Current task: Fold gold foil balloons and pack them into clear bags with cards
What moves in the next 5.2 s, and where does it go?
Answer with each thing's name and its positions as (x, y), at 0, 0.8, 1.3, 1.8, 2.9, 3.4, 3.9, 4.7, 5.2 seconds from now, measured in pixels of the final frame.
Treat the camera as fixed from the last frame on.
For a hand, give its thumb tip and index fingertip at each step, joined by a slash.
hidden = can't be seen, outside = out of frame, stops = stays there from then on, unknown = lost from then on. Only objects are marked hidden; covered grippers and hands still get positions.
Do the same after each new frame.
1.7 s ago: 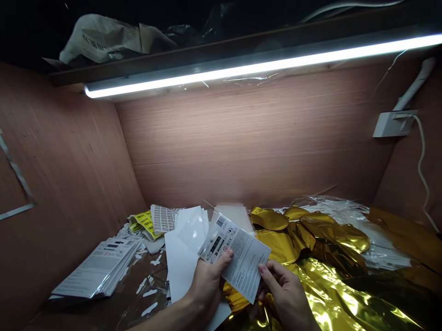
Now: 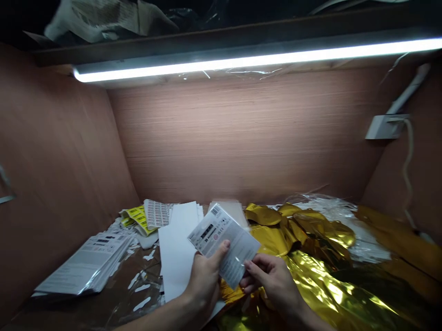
clear bag with printed card: (224, 245) (221, 239) (203, 220) (203, 220) (216, 235) (222, 210) (219, 213) (218, 216) (216, 210)
thin white straw: hidden hidden (247, 206) (242, 215) hidden hidden hidden hidden hidden
left hand: (227, 239)/(223, 237) (221, 230)/(217, 225) (203, 212)/(206, 214) (202, 214)/(205, 213) (218, 232)/(215, 221) (223, 235)/(232, 230) (224, 238)/(229, 245) (219, 237)/(227, 239) (211, 229)/(219, 232)
right hand: (248, 261)/(247, 273) (284, 210)/(287, 212) (258, 210)/(252, 207) (258, 217)/(250, 216) (251, 240)/(243, 228) (257, 220)/(248, 217) (223, 254)/(220, 258) (246, 227)/(245, 231) (252, 227)/(239, 210)

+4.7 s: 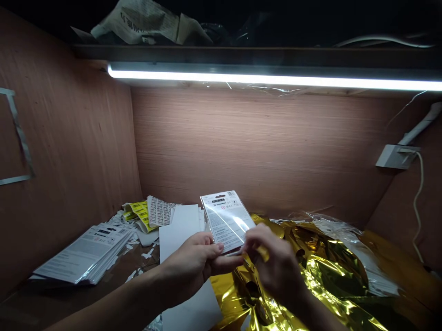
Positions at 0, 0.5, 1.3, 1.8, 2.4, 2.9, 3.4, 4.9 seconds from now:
clear bag with printed card: (229, 222) (231, 217) (231, 241) (232, 240) (232, 226) (215, 230) (94, 238) (97, 314)
gold foil balloon: (283, 299) (283, 299) (283, 299) (283, 299) (283, 299) (283, 299) (283, 299) outside
left hand: (229, 243)/(237, 246) (220, 234)/(227, 238) (220, 260)/(225, 252) (224, 252)/(220, 254) (225, 249)/(224, 236) (212, 237)/(217, 225) (80, 241)/(83, 231) (278, 305)/(281, 313)
right hand: (256, 236)/(255, 240) (261, 237)/(251, 218) (247, 257)/(240, 247) (245, 252)/(242, 250) (252, 235)/(257, 237) (246, 247)/(248, 246) (261, 231)/(262, 215) (269, 226)/(261, 219)

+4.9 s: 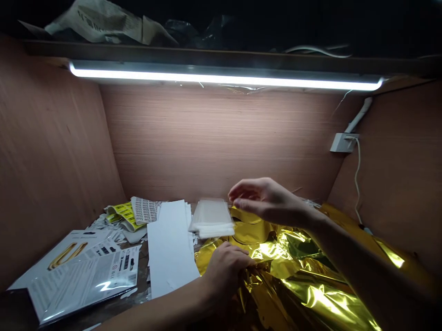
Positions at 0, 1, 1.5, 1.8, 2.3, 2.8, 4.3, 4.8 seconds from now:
clear bag with printed card: (88, 283) (88, 283) (88, 283) (88, 283) (88, 283) (88, 283) (88, 283) (67, 273)
gold foil balloon: (266, 280) (273, 285) (273, 285) (273, 285) (273, 285) (261, 282) (254, 263) (216, 258)
left hand: (251, 269)/(254, 275) (212, 290)/(251, 279) unknown
right hand: (236, 207)/(231, 203) (247, 207)/(245, 210) (231, 191)/(224, 186) (262, 172)/(256, 168) (352, 310)/(341, 284) (326, 254)/(313, 249) (302, 263)/(291, 247) (156, 316)/(147, 298)

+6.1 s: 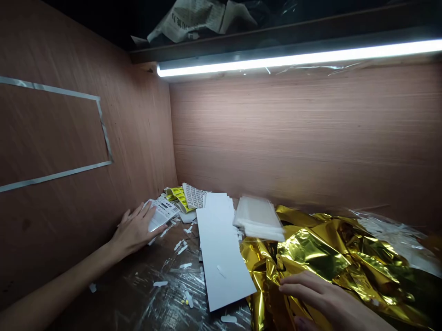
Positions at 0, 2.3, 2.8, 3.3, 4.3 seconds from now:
clear bag with printed card: (153, 216) (149, 217) (147, 218) (142, 216) (142, 216)
stack of long white cards: (223, 248) (220, 246) (216, 235) (219, 233) (223, 227)
gold foil balloon: (304, 271) (304, 271) (304, 271) (301, 272) (331, 288)
left hand: (162, 225)/(153, 208) (166, 218)/(144, 220) (170, 213)/(153, 205) (220, 298)/(223, 272) (263, 287)/(281, 284)
right hand: (295, 314)/(276, 292) (225, 276)/(214, 256) (217, 290)/(213, 250) (282, 303)/(285, 299) (268, 258)/(271, 267)

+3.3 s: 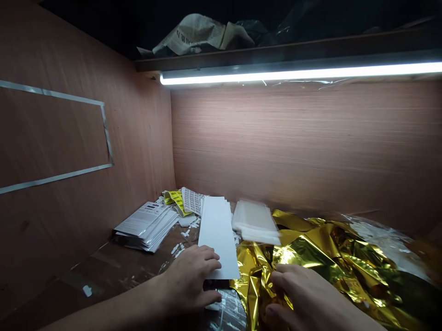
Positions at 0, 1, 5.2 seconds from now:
gold foil balloon: (294, 271) (304, 279) (304, 276)
left hand: (217, 301)/(220, 275) (259, 289)/(276, 286) (243, 314)/(255, 269)
right hand: (278, 306)/(280, 301) (264, 261)/(267, 270) unknown

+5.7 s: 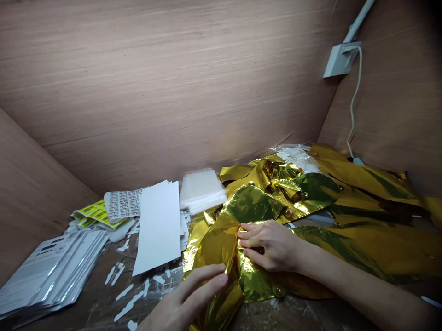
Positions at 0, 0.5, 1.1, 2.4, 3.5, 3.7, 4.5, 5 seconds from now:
gold foil balloon: (224, 253) (226, 251) (235, 240) (238, 240) (243, 238) (243, 239) (242, 242) (239, 242)
left hand: outside/(227, 280) (208, 326)/(209, 310) (199, 301)/(217, 291) (188, 290)/(209, 268) (202, 278)/(210, 267) (203, 288)/(213, 272) (214, 291)/(221, 282) (201, 305)/(209, 297)
right hand: (247, 251)/(242, 253) (244, 279)/(230, 249) (227, 281)/(226, 284) (239, 272)/(230, 271) (232, 274)/(230, 272) (226, 285)/(219, 272) (235, 290)/(224, 281) (239, 283)/(225, 274)

